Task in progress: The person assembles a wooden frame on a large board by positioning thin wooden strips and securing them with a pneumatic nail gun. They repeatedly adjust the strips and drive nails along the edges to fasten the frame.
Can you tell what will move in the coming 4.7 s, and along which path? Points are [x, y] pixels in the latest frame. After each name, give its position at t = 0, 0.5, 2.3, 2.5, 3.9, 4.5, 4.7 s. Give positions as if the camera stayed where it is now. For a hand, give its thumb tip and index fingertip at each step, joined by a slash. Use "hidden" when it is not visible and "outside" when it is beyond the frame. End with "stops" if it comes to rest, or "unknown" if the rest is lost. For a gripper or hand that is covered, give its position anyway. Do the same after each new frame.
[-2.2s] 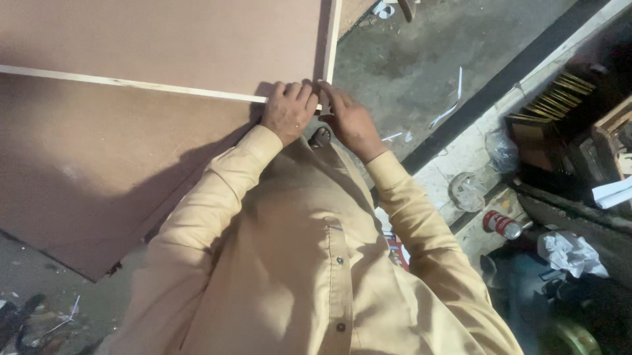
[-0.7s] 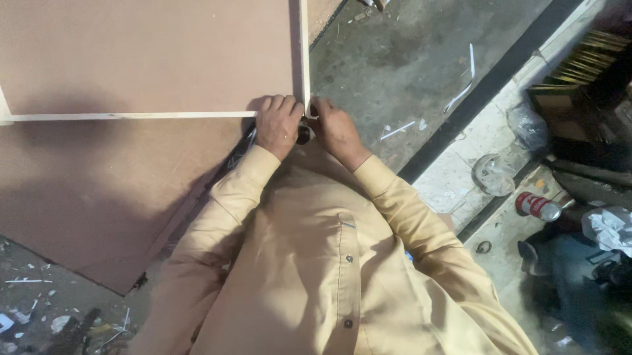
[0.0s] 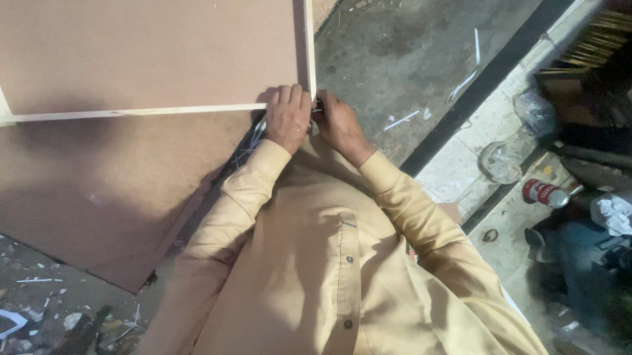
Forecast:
yellow pneumatic nail gun with coiled hose: hidden hidden hidden outside [589, 114] [406, 140] [380, 144]
rectangular wooden frame: [168, 109] outside hidden hidden [334, 129] [207, 130] [210, 116]
left hand: [309, 107]/[305, 103] [304, 110]/[286, 101] [496, 64]/[480, 59] [519, 23]/[508, 13] [524, 167]/[523, 158] [287, 121]/[263, 92] [285, 106]/[268, 91]
right hand: [316, 113]/[318, 96] [322, 125]/[319, 99] unknown

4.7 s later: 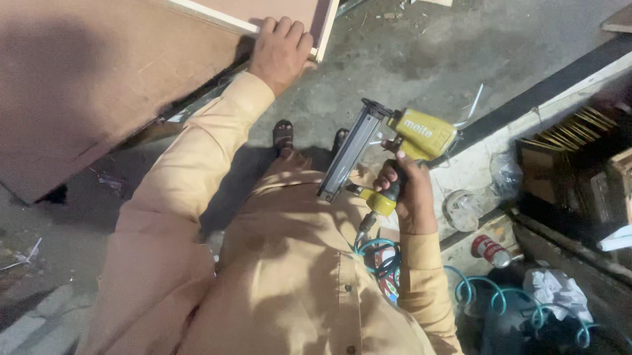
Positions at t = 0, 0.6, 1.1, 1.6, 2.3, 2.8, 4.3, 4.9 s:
yellow pneumatic nail gun with coiled hose: [405, 144] [381, 97] [376, 93] [375, 95] [373, 96] [372, 98] [393, 99] outside
rectangular wooden frame: [242, 22] [259, 27] [325, 35] [324, 41] [321, 46] [317, 54] outside outside
left hand: [314, 70]/[304, 43] [310, 62]/[300, 54] [306, 69]/[296, 56] [303, 65]/[295, 53] [303, 66]/[296, 54] [302, 86]/[297, 49] [312, 20]/[303, 8] [163, 73]/[148, 65]
right hand: [400, 153]/[384, 145] [376, 110]/[362, 109] [371, 106]/[363, 107] [369, 107]/[357, 111] [367, 109]/[355, 113] [366, 109]/[354, 111] [360, 69]/[352, 67] [519, 30]/[514, 17]

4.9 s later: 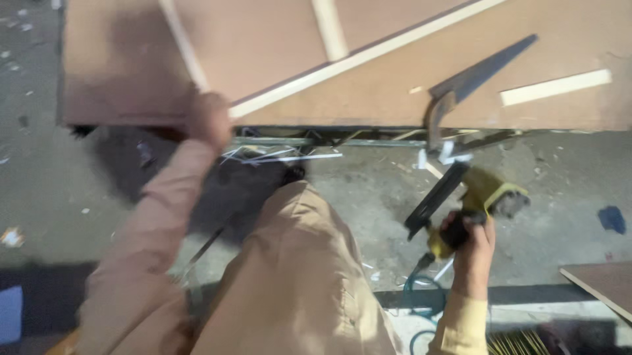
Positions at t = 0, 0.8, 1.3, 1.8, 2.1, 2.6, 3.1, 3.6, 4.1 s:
yellow pneumatic nail gun with coiled hose: [474, 199] [516, 57] [520, 61] stops
rectangular wooden frame: [331, 69] outside stops
thin wooden strip: [329, 25] outside outside outside outside outside outside outside outside
left hand: [229, 114]/[224, 104] [314, 28]/[286, 7] outside [344, 72]/[339, 66] [340, 60]/[339, 58] outside outside outside outside
right hand: [470, 224]/[470, 214] [499, 69]/[522, 38] [345, 56]/[358, 17] [356, 34]/[360, 24] [349, 41]/[359, 17] [350, 31]/[349, 25] [355, 38]/[361, 30] [362, 40]/[364, 22] [354, 36]/[369, 19]

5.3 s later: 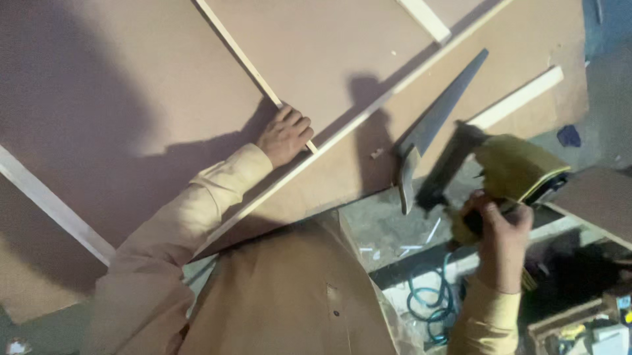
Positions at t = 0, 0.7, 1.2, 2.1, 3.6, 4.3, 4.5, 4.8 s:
yellow pneumatic nail gun with coiled hose: [499, 179] [338, 201] [338, 203] [335, 205] [336, 209] [407, 236] [468, 208] [524, 102]
rectangular wooden frame: [331, 140] [331, 140] [331, 140] [331, 140] [331, 140] [342, 140] [336, 141] [273, 166]
thin wooden strip: [245, 64] [282, 117] [278, 115] [312, 158] [311, 161] [282, 121] [254, 89] [192, 97]
left hand: [308, 149]/[308, 134] [305, 164]/[298, 134] [307, 156]/[301, 131] [296, 149]/[294, 137] [296, 150]/[294, 141] [327, 161]/[315, 143] [309, 157]/[306, 153] [239, 189]/[230, 185]
right hand: [482, 199]/[494, 187] [339, 206]/[333, 210] [340, 206]/[334, 211] [332, 207]/[321, 205] [334, 212]/[323, 209] [407, 255]/[403, 237] [448, 233]/[458, 212] [511, 122]/[535, 96]

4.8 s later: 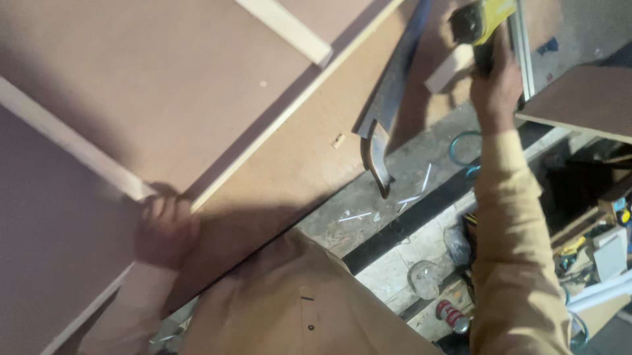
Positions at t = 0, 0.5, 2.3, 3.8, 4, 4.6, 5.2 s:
yellow pneumatic nail gun with coiled hose: [489, 28] [482, 11] [482, 11] [482, 11] [482, 11] [483, 33] [499, 19]
rectangular wooden frame: [222, 177] [253, 139] [271, 160] stops
thin wooden strip: [69, 140] [60, 156] stops
thin wooden strip: [284, 26] [284, 26] [462, 37] [241, 27] [249, 48] [253, 63] [251, 58]
left hand: [195, 210]/[184, 209] [242, 159]/[231, 149] outside [270, 62]/[266, 29] [280, 110]/[298, 101] [291, 119]/[296, 116] [290, 117]/[296, 113]
right hand: [478, 54]/[500, 17] [342, 58]/[347, 31] [437, 154]/[436, 150] [305, 98]/[308, 74] [408, 107]/[418, 96] [463, 62]/[492, 24] [497, 33]/[504, 18]

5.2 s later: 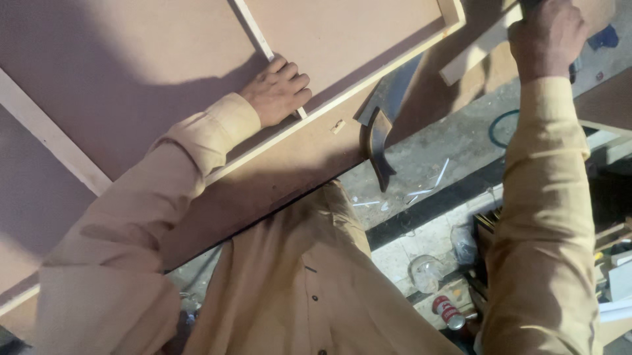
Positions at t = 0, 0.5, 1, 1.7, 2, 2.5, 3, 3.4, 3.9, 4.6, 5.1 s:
yellow pneumatic nail gun with coiled hose: [533, 6] [434, 190] [397, 192] [383, 189] [382, 194] [374, 195] [373, 186] [371, 184] [374, 181] [379, 184] [368, 182]
thin wooden strip: [257, 35] [258, 27] [256, 23] [236, 40] [246, 45] [256, 39] [262, 16] [206, 31] [271, 9] [281, 20] [287, 28]
left hand: [293, 99]/[300, 96] [298, 104]/[293, 98] [298, 104]/[298, 94] [276, 123]/[280, 120] [285, 124]/[287, 119] [292, 109]/[299, 104] [306, 110]/[297, 99] [305, 100]/[309, 93] [309, 93]/[320, 91] [309, 91]/[318, 93] [306, 79]/[317, 70]
right hand: [531, 22]/[542, 4] [430, 212]/[436, 196] [388, 212]/[392, 202] [376, 210]/[382, 197] [377, 212]/[382, 200] [369, 211]/[373, 202] [370, 202]/[373, 190] [363, 203]/[366, 192] [372, 200]/[373, 190] [375, 200]/[377, 190] [357, 189]/[352, 181]

